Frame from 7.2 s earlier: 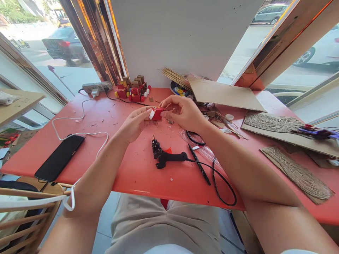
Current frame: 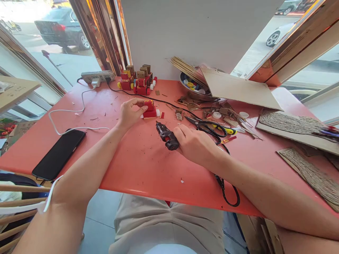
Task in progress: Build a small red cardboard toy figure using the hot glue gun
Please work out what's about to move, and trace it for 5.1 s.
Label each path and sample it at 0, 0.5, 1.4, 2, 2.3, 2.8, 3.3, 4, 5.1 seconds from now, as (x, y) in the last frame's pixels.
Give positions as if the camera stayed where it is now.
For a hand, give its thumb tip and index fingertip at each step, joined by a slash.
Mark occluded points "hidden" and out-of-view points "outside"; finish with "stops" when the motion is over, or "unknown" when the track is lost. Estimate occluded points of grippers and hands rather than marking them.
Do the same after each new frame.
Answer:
black hot glue gun: (169, 138) (169, 138) (169, 144) (162, 159) (162, 160) (163, 162) (165, 162) stops
small brown cardboard piece: hidden hidden hidden hidden hidden hidden hidden (225, 111) (215, 120)
left hand: (147, 107)/(145, 105) (146, 107)/(143, 105) (145, 107)/(144, 105) (147, 106)/(145, 97) (146, 106)/(143, 98) (146, 105)/(141, 94) (147, 114)/(142, 104) (151, 115)/(147, 104) (148, 112)/(141, 101)
right hand: (174, 138)/(171, 137) (177, 137)/(172, 138) (172, 144)/(169, 138) (165, 164)/(162, 154) (166, 167)/(160, 153) (168, 173)/(159, 153) (208, 116)/(206, 120) (226, 119)/(224, 118) (214, 127)/(211, 126)

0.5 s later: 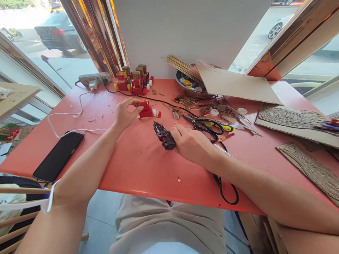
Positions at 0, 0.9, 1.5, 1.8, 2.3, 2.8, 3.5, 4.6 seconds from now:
black hot glue gun: (166, 138) (165, 143) (159, 159) (160, 159) (160, 162) stops
small brown cardboard piece: hidden hidden hidden hidden hidden hidden (223, 108) (213, 118)
left hand: (142, 107)/(140, 106) (142, 107)/(141, 106) (144, 106)/(142, 98) (143, 106)/(140, 98) (143, 105)/(138, 95) (144, 114)/(139, 104) (148, 115)/(144, 104) (145, 112)/(137, 101)
right hand: (174, 136)/(170, 137) (169, 144)/(167, 137) (164, 163)/(160, 153) (165, 166)/(158, 152) (166, 172)/(157, 153) (205, 114)/(203, 118) (224, 116)/(222, 115) (213, 125)/(209, 123)

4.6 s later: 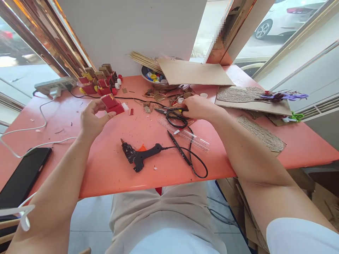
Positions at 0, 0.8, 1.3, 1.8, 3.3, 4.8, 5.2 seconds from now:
small red cardboard block with yellow trim: (109, 101) (117, 105) (118, 104) (122, 107) stops
red cardboard toy body with white caps: (117, 109) (123, 113) (123, 113) (127, 115) (124, 118) stops
black marker pen: (179, 147) (179, 147) (181, 155) (169, 146) (129, 123) (128, 127) (127, 127)
small brown cardboard piece: (183, 107) (175, 110) stops
clear plastic ruler: (188, 135) (171, 144) (168, 145) (165, 145) stops
left hand: (115, 112)/(106, 103) (121, 116)/(115, 106) (120, 116)/(115, 105) (124, 118)/(119, 106) (116, 122)/(124, 106) stops
right hand: (183, 113)/(181, 112) (174, 126)/(175, 129) (177, 140)/(174, 147) (191, 142)/(189, 153) (131, 119)/(124, 120) (128, 125)/(118, 122) (127, 125)/(119, 123)

